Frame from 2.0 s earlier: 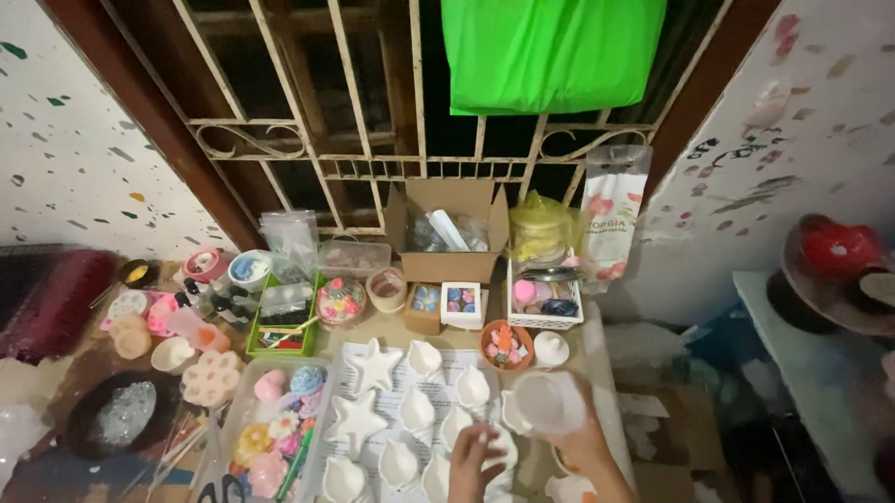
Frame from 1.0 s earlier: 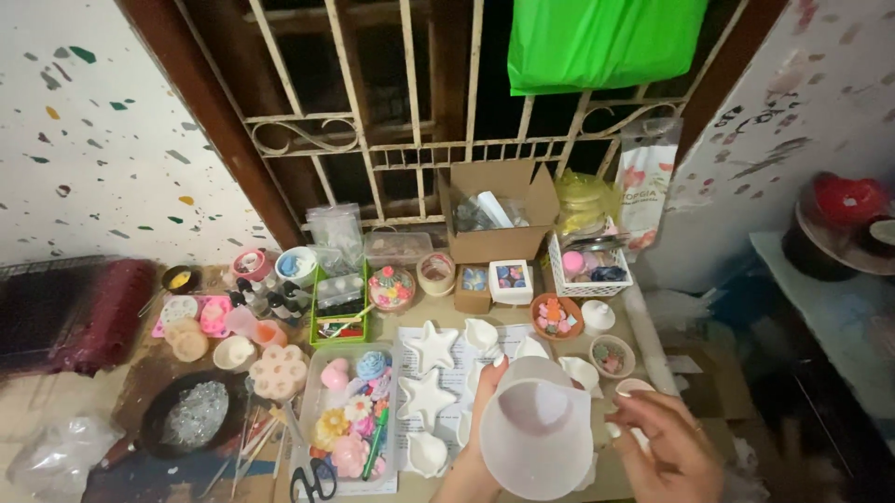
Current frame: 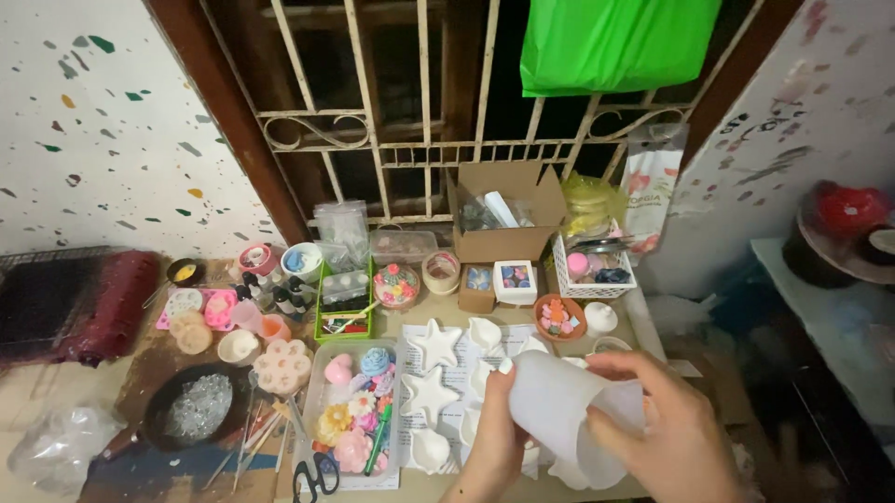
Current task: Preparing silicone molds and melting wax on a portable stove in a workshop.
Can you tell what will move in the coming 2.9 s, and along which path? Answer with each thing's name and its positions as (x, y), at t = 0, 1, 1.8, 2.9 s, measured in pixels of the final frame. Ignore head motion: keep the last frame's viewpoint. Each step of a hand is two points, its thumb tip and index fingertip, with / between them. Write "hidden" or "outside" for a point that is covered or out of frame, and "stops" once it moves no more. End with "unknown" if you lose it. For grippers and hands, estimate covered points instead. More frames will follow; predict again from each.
translucent silicone measuring cup: (573, 412) (530, 418) (510, 440) (580, 379)
left hand: (505, 371)/(543, 378) (489, 365)/(546, 373) (513, 431)/(564, 450) (521, 361)/(566, 354)
right hand: (589, 412)/(593, 358) (709, 397)/(717, 380) (748, 395)/(727, 433) (704, 388)/(699, 381)

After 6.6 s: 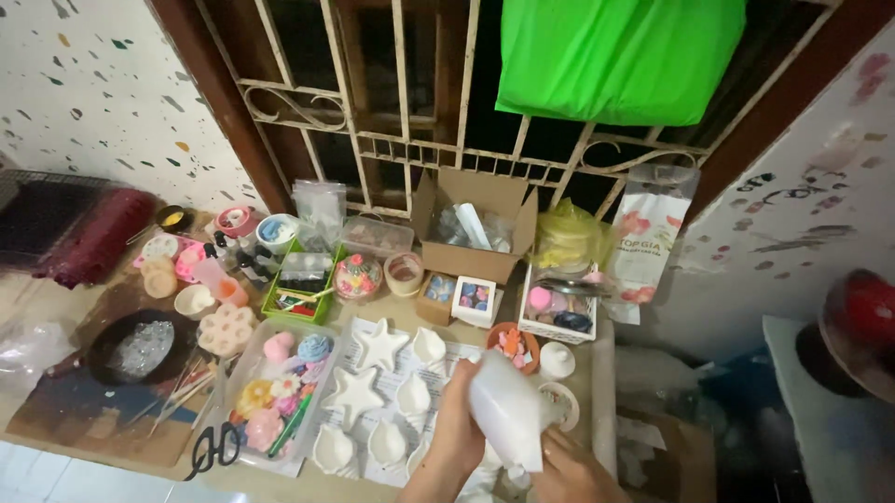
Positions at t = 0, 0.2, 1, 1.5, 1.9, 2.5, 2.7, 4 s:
translucent silicone measuring cup: (506, 411) (519, 412) (506, 425) (512, 436) (511, 433) (504, 428) (498, 423) (380, 481)
white paper tissue: hidden hidden (518, 442) (522, 444) (526, 443) (516, 451) (514, 451) (509, 466)
left hand: (469, 362)/(494, 361) (486, 370)/(498, 354) (476, 382)/(490, 364) (486, 387)/(500, 374) (489, 399)/(492, 371) (479, 385)/(479, 366) (473, 377)/(471, 363) (391, 426)/(452, 446)

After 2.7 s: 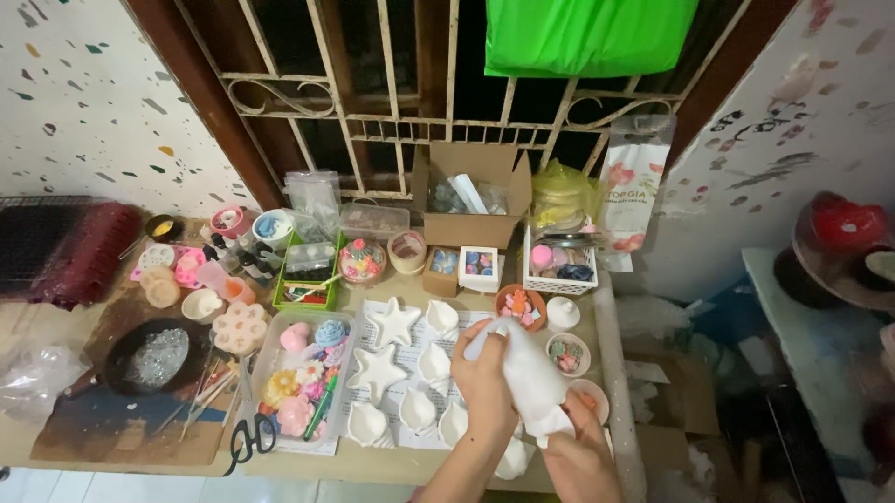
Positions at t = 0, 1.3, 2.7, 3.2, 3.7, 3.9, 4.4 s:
translucent silicone measuring cup: (526, 372) (428, 428) (429, 441) (449, 450) (470, 373) (487, 363) (520, 362)
white paper tissue: (540, 400) (534, 418) (547, 422) (536, 414) (661, 484) (640, 450) (572, 346)
left hand: (499, 332)/(494, 321) (433, 376)/(488, 393) (417, 392)/(474, 392) (439, 408)/(477, 390) (445, 329)/(489, 334) (458, 321)/(499, 325) (489, 329)/(505, 326)
right hand: (549, 440)/(537, 382) (569, 398)/(554, 400) (570, 406)/(564, 372) (581, 438)/(563, 424) (667, 454)/(662, 437) (661, 441)/(662, 438) (575, 399)/(572, 387)

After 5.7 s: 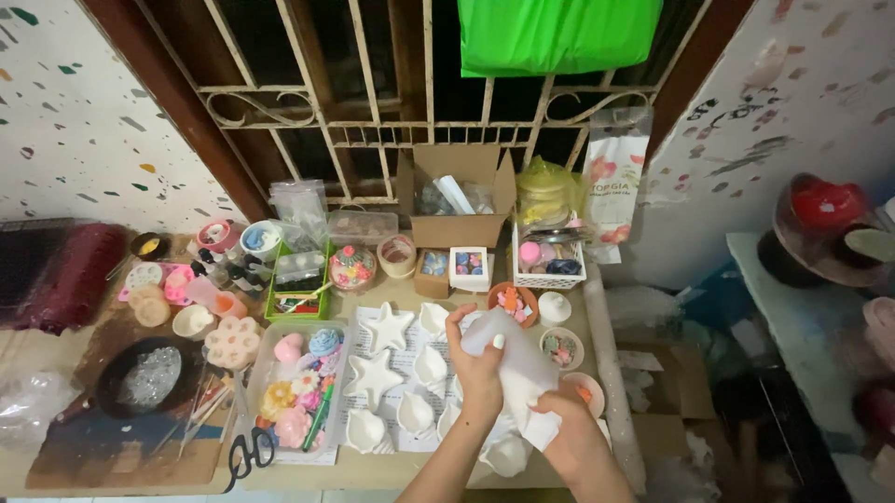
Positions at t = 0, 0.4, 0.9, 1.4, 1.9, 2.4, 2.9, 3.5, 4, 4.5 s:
translucent silicone measuring cup: (512, 358) (510, 342) (520, 350) (537, 340) (527, 348) (516, 358) (502, 351) (482, 352) (499, 375) (526, 364)
white paper tissue: (531, 402) (527, 377) (530, 388) (541, 363) (542, 393) (539, 395) (533, 387) (578, 376) (565, 392) hidden
left hand: (499, 338)/(473, 310) (479, 319)/(509, 310) (500, 335)/(503, 315) (509, 328)/(526, 319) (513, 333)/(487, 311) (496, 332)/(474, 320) (471, 319)/(456, 321) (450, 323)/(494, 316) (465, 341)/(506, 340) (489, 341)/(487, 323)
right hand: (543, 405)/(545, 390) (524, 397)/(528, 370) (523, 414)/(518, 375) (548, 385)/(550, 369) (541, 433)/(529, 378) (537, 413)/(533, 369) (530, 406)/(528, 368) (596, 388)/(583, 366) (596, 394)/(580, 384) (560, 394)/(570, 385)

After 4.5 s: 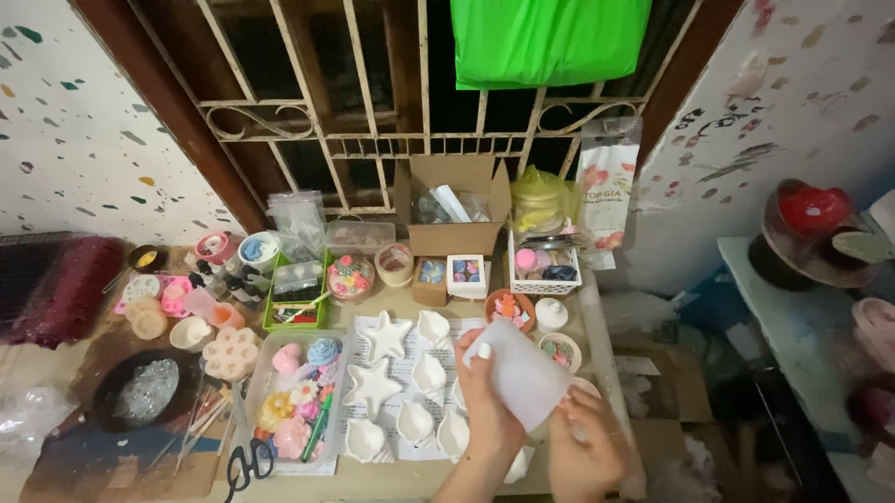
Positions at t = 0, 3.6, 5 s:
translucent silicone measuring cup: (520, 373) (567, 396) (499, 349)
left hand: (484, 351)/(482, 333) (510, 358)/(531, 335) (452, 312)/(497, 304)
right hand: (555, 402)/(564, 393) (552, 477)/(558, 419) (584, 430)/(575, 391)

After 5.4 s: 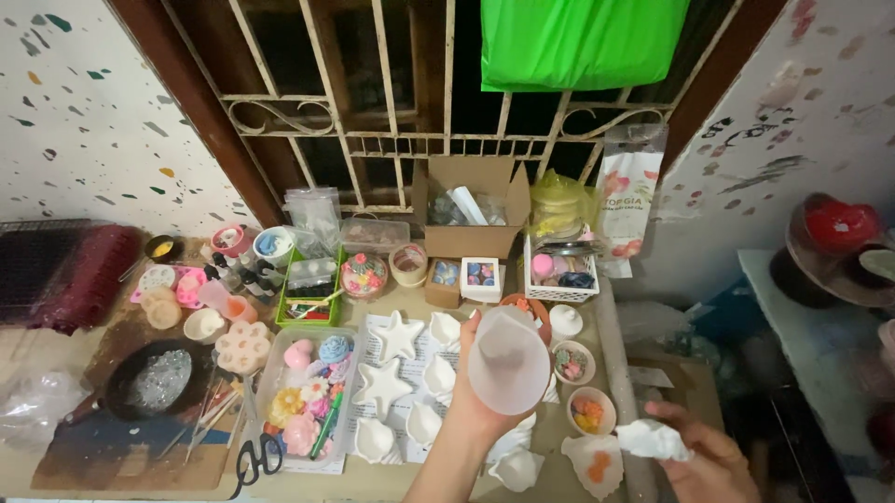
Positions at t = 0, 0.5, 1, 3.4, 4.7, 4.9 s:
translucent silicone measuring cup: (508, 361) (528, 377) (534, 373) (535, 329) (572, 415) (580, 419)
white paper tissue: (652, 440) (656, 478) hidden hidden hidden hidden
white paper tissue: hidden hidden hidden (606, 342) (574, 426) (573, 421)
left hand: (473, 315)/(515, 308) (489, 330)/(532, 328) (519, 346)/(542, 346) (517, 299)/(555, 294) (535, 364)/(556, 361) (544, 361)/(573, 359)
right hand: (674, 442)/(666, 428) (668, 492)/(661, 487) outside (611, 330)/(605, 313) (521, 466)/(554, 388) (509, 475)/(554, 381)

